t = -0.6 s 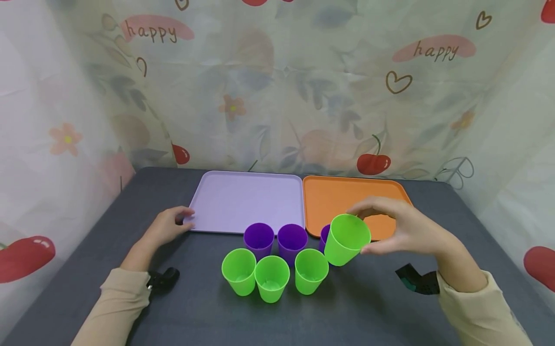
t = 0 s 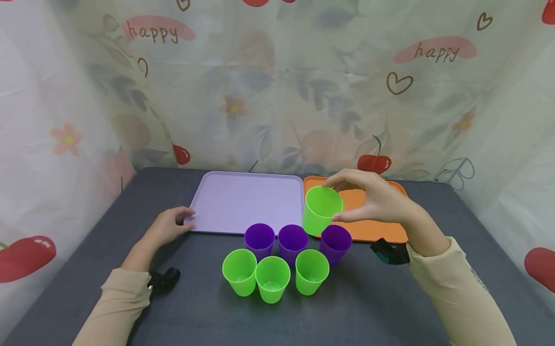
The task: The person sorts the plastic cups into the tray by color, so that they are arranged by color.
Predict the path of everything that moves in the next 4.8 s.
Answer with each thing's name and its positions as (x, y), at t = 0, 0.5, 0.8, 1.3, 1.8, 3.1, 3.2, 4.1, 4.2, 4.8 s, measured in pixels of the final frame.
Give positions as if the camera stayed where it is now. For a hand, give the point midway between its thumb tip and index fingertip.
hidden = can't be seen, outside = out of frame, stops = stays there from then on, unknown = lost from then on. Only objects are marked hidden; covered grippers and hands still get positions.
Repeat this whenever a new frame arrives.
green plastic cup: (322, 210) (300, 193) (283, 189) (260, 192) (233, 196) (211, 207) stops
right hand: (328, 204) (302, 188) (286, 183) (261, 185) (234, 188) (215, 198) (217, 199) (255, 190) (266, 196) (307, 233)

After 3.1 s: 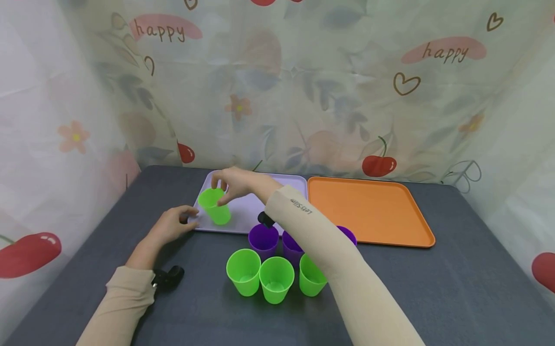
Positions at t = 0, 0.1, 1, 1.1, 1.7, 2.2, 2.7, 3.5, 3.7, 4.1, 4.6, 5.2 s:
green plastic cup: (312, 276) (312, 276) (312, 276) (312, 276) (312, 276) (312, 276) (316, 273) (321, 271) (323, 267) (326, 254) (323, 237) (303, 201)
right hand: (220, 197) (221, 199) (260, 189) (271, 196) (312, 234) (315, 260) (312, 264) (317, 259) (321, 255) (325, 244) (322, 224) (300, 192)

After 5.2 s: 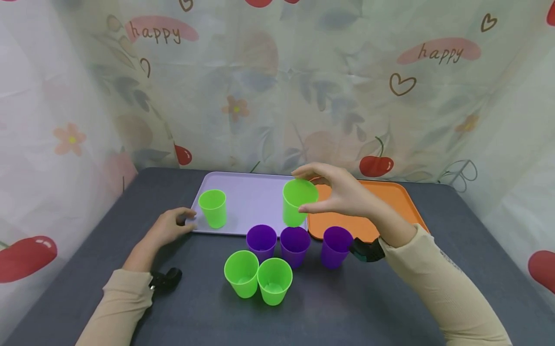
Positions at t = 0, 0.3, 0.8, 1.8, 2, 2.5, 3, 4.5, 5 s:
green plastic cup: (299, 203) (288, 192) (272, 192) (245, 205) (244, 206) stops
right hand: (296, 194) (284, 184) (266, 183) (239, 196) (237, 196) (237, 199) (237, 199) (282, 214) (286, 242)

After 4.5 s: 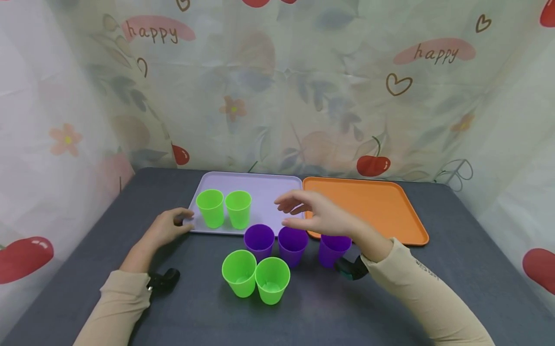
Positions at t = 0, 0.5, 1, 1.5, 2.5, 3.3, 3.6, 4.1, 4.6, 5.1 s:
green plastic cup: (272, 281) (272, 281) (272, 281) (272, 280) (272, 281) (276, 278) (279, 274) (283, 266) (294, 251) (299, 232)
right hand: (280, 213) (283, 241) (279, 261) (273, 269) (270, 272) (275, 269) (277, 266) (283, 255) (296, 239) (301, 222)

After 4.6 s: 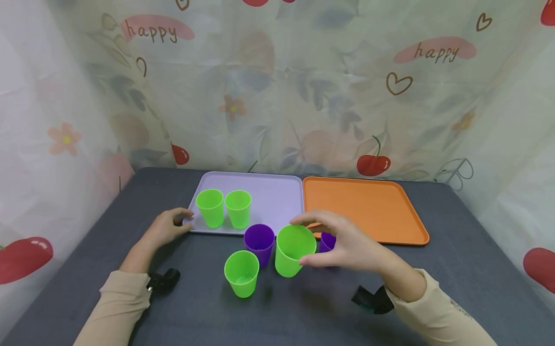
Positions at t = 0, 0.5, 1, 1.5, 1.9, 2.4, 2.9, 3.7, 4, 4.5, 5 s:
green plastic cup: (294, 251) (299, 232) (301, 213) (296, 196) (292, 193) (285, 193) (280, 194) (274, 202) (272, 206) (269, 209) (266, 210)
right hand: (296, 239) (301, 222) (302, 205) (296, 188) (291, 183) (283, 183) (278, 184) (271, 192) (269, 195) (264, 199) (263, 200)

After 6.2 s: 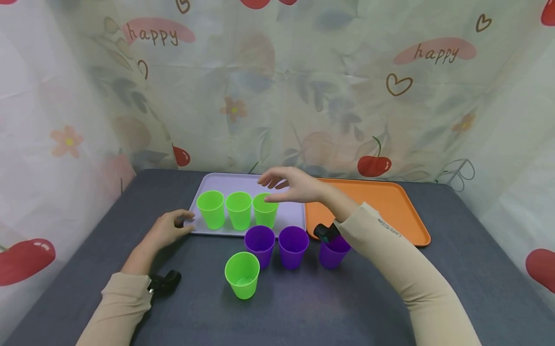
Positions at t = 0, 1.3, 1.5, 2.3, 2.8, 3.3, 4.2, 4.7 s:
green plastic cup: (242, 275) (242, 275) (242, 275) (242, 275) (243, 276) (246, 272) (259, 252) (274, 229)
right hand: (263, 192) (258, 254) (250, 263) (243, 269) (243, 268) (246, 264) (261, 242) (276, 220)

